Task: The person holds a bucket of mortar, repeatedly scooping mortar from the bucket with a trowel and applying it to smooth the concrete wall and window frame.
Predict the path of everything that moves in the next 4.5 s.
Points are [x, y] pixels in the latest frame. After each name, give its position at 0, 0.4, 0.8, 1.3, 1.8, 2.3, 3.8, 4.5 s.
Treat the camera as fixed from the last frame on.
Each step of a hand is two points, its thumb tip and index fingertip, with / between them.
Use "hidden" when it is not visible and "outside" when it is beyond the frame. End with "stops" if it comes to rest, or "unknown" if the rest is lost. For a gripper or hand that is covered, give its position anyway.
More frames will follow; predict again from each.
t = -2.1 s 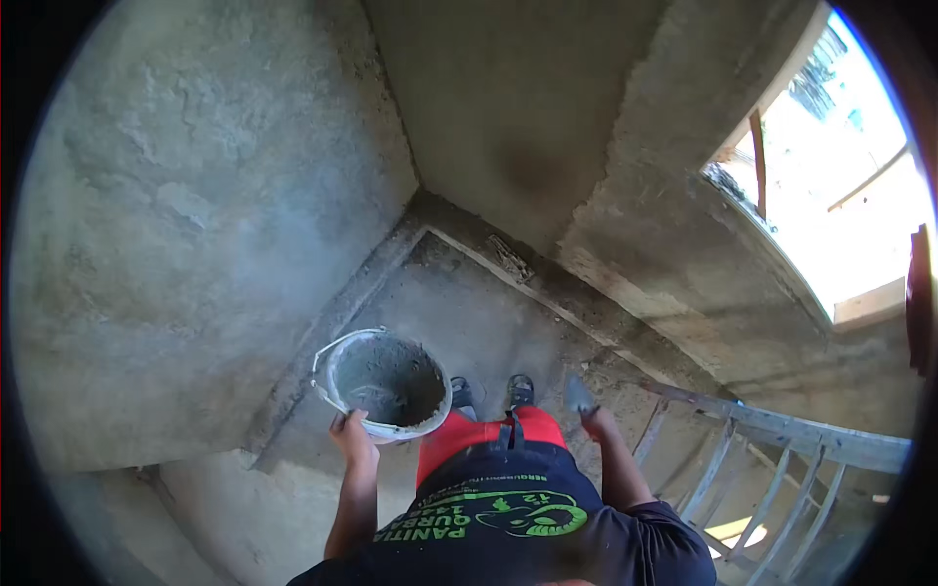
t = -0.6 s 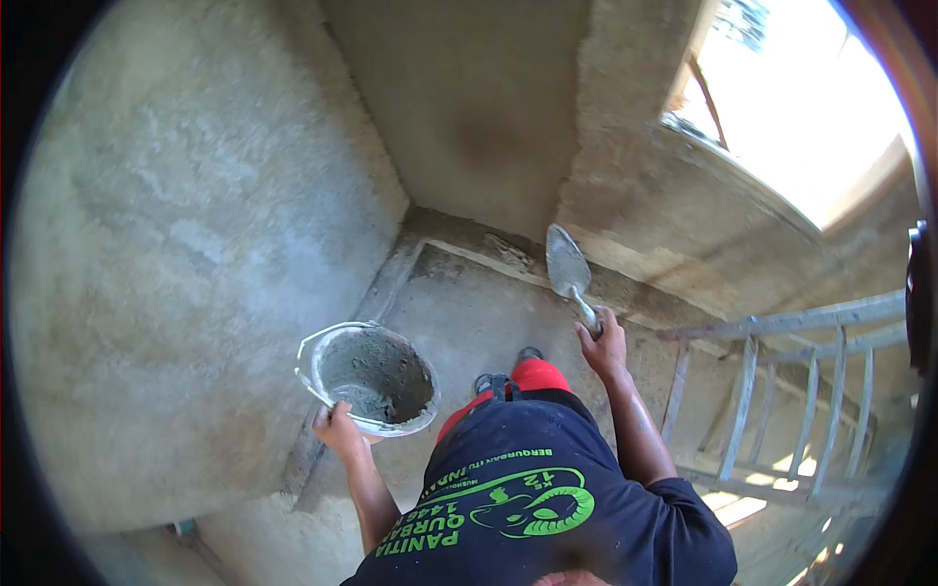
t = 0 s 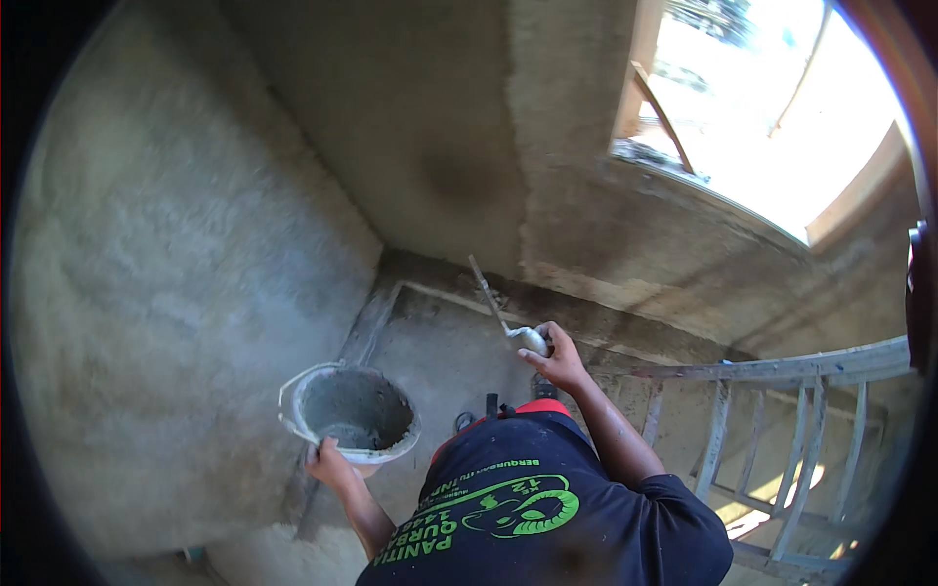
mortar-coated bucket: [353, 415] [387, 409] [405, 397] [395, 411] [382, 410] [388, 403] [366, 419] [374, 418]
pointed metal trowel: [495, 305] [563, 305] [607, 245] [606, 209] [560, 362] [654, 229] [597, 288] [661, 185]
left hand: [332, 442]/[324, 430] [340, 450]/[329, 434] [359, 443]/[351, 427] [349, 454]/[339, 437] [341, 451]/[330, 438] [343, 447]/[330, 428] [329, 446]/[322, 434] [331, 450]/[325, 437]
right hand: [525, 349]/[537, 337] [574, 346]/[580, 342] [608, 283]/[607, 289] [599, 242]/[603, 245] [574, 391]/[582, 390] [648, 277]/[657, 266] [577, 321]/[589, 321] [648, 231]/[660, 216]

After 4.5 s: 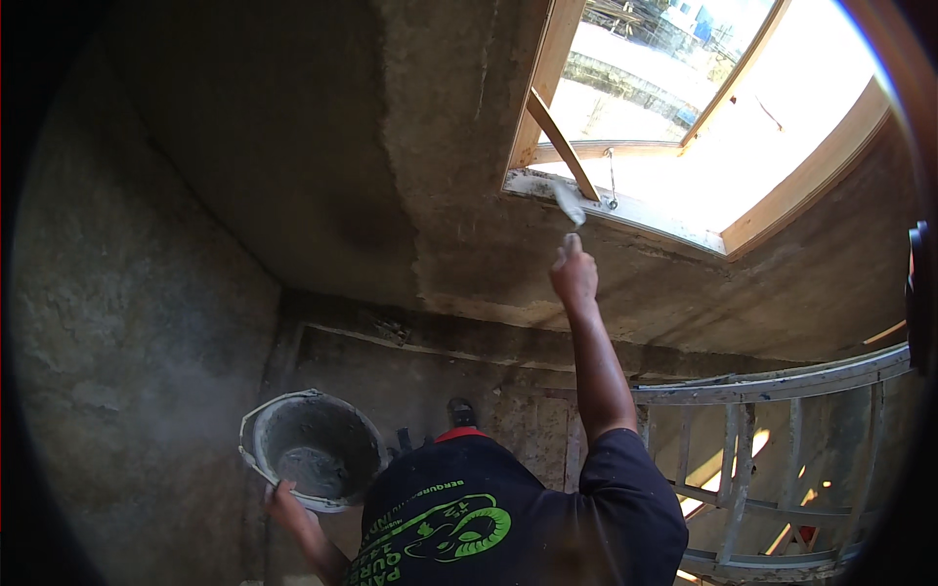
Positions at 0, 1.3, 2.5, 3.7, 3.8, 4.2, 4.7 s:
mortar-coated bucket: [319, 451] [315, 448] [305, 437] [309, 452] [309, 452] [320, 458] [326, 457]
pointed metal trowel: [572, 209] [582, 219] [383, 385] [326, 441] [327, 443] [338, 450] [348, 465]
left hand: [287, 484]/[280, 473] [287, 481]/[284, 471] [289, 470]/[292, 478] [286, 482]/[284, 494] [286, 481]/[284, 494] [296, 479]/[291, 492] [300, 477]/[297, 487]
right hand: [559, 255]/[572, 239] [561, 263]/[577, 253] [437, 415]/[428, 391] [378, 446]/[366, 431] [380, 448]/[367, 434] [384, 444]/[378, 431] [380, 449]/[380, 448]

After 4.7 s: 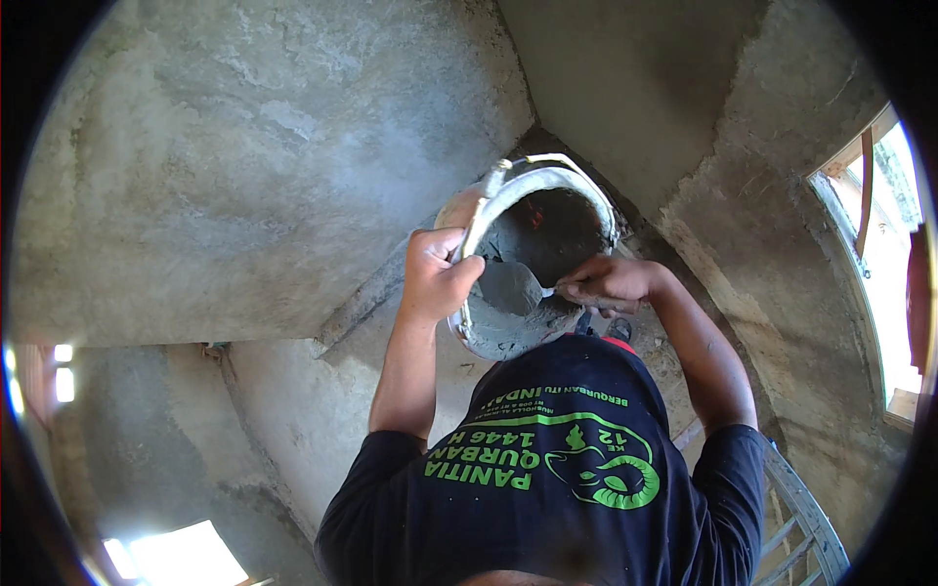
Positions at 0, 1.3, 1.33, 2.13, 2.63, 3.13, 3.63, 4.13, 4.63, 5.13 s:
mortar-coated bucket: [528, 258] [514, 305] [514, 309] [512, 325] [511, 334] [503, 332] [504, 343] stops
pointed metal trowel: [517, 289] [610, 213] [612, 210] [642, 161] [644, 170] [646, 158] [648, 188] [654, 193] [648, 204] [670, 218]
left hand: [473, 259]/[459, 269] [490, 330]/[490, 330] [492, 332]/[492, 332] [492, 345]/[495, 346] [490, 353]/[494, 354] [485, 352]/[487, 352] [482, 362]/[485, 362] [481, 358]/[484, 357] [485, 363]/[483, 365] [482, 363]/[480, 364]
right hand: [573, 296]/[563, 296] [613, 252]/[623, 238] [612, 245]/[622, 233] [644, 200]/[649, 199] [648, 208]/[657, 202] [649, 199]/[655, 196] [653, 227]/[666, 222] [659, 234]/[671, 233] [651, 228]/[663, 226] [674, 240]/[685, 234]

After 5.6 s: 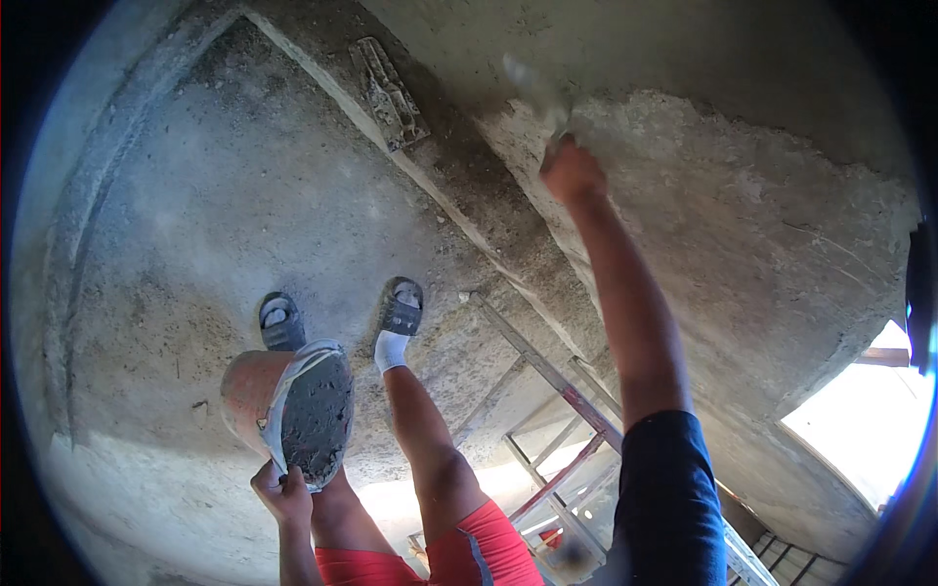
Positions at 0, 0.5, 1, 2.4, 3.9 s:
mortar-coated bucket: [290, 413] [291, 410] [300, 415] [251, 482] outside
pointed metal trowel: [539, 97] [539, 50] [577, 41] [521, 414] [540, 345]
left hand: [288, 472]/[291, 465] [290, 468]/[292, 460] [297, 470]/[299, 466] [234, 527]/[228, 517] unknown
right hand: [551, 151]/[569, 144] [549, 113]/[569, 110] [562, 110]/[584, 109] [524, 453]/[528, 444] [535, 364]/[526, 378]

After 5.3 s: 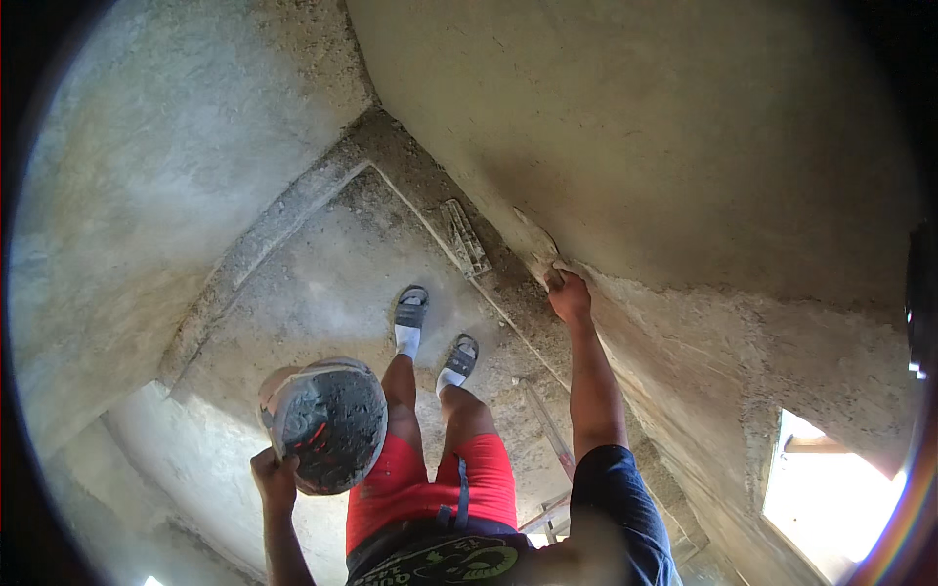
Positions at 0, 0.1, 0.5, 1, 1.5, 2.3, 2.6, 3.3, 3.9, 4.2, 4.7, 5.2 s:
mortar-coated bucket: [324, 423] [324, 424] [325, 410] [357, 386] [338, 401] [357, 398] [359, 392] [356, 395] [358, 392] [343, 403] [351, 441] [349, 509]
pointed metal trowel: [539, 245] [540, 246] [593, 244] [578, 393] [512, 291] [578, 232] [637, 294] [552, 291] [576, 318] [542, 379] [524, 384] [369, 450]
left hand: [293, 462]/[291, 466] [292, 461]/[291, 466] [296, 447]/[295, 445] [314, 433]/[308, 439] [312, 439]/[311, 444] [330, 437]/[330, 438] [335, 427]/[331, 435] [330, 433]/[328, 434] [325, 433]/[324, 433] [318, 439]/[310, 448] [293, 463]/[287, 468] [288, 512]/[270, 516]
right hand: [546, 279]/[557, 272] [547, 280]/[559, 272] [594, 307]/[599, 294] [560, 405]/[565, 413] [519, 334]/[535, 325] [573, 296]/[588, 284] [578, 334]/[583, 329] [555, 327]/[569, 315] [561, 353]/[569, 346] [547, 409]/[556, 398] [538, 442]/[555, 418] [435, 481]/[437, 458]

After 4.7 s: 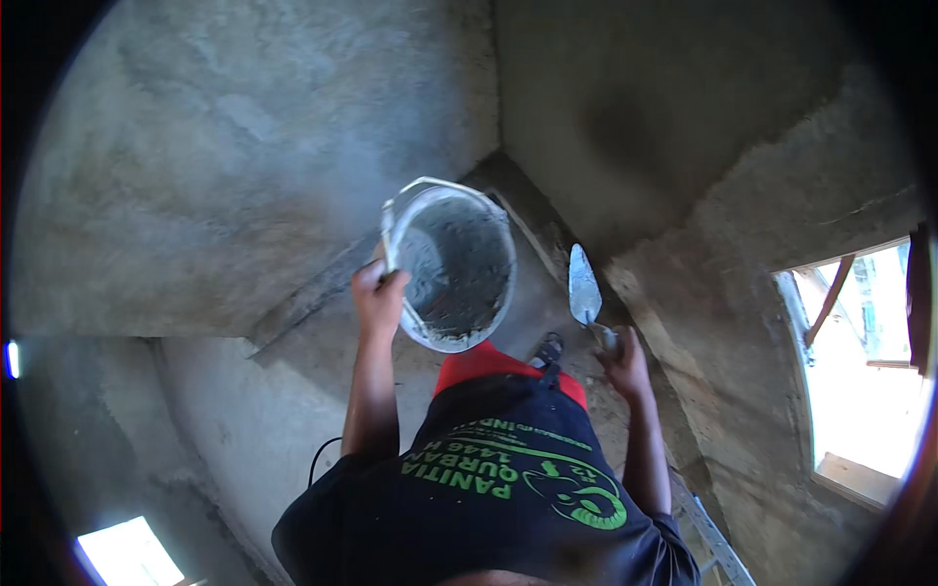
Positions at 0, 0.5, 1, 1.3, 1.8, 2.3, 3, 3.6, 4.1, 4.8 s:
mortar-coated bucket: [450, 268] [439, 269] [414, 282] [436, 305] [500, 290] [526, 260] [526, 230] [508, 239] [482, 268] [473, 284]
pointed metal trowel: [585, 294] [459, 285] [430, 289] [425, 314] [490, 297] [481, 271] [534, 263] [533, 284] [575, 253] [599, 240]
left hand: [401, 275]/[394, 282] [394, 260]/[378, 263] [389, 263]/[374, 263] [411, 270]/[403, 268] [470, 261]/[459, 258] [493, 230]/[476, 233] [469, 205]/[472, 206] [458, 232]/[457, 235] [453, 277]/[445, 282] [447, 291]/[438, 294]
right hand: [596, 353]/[611, 335] [503, 326]/[508, 309] [465, 305]/[471, 303] [461, 327]/[466, 336] [528, 321]/[533, 322] [519, 291]/[518, 307] [578, 295]/[559, 312] [562, 329]/[572, 305] [566, 280]/[576, 277] [584, 278]/[590, 275]

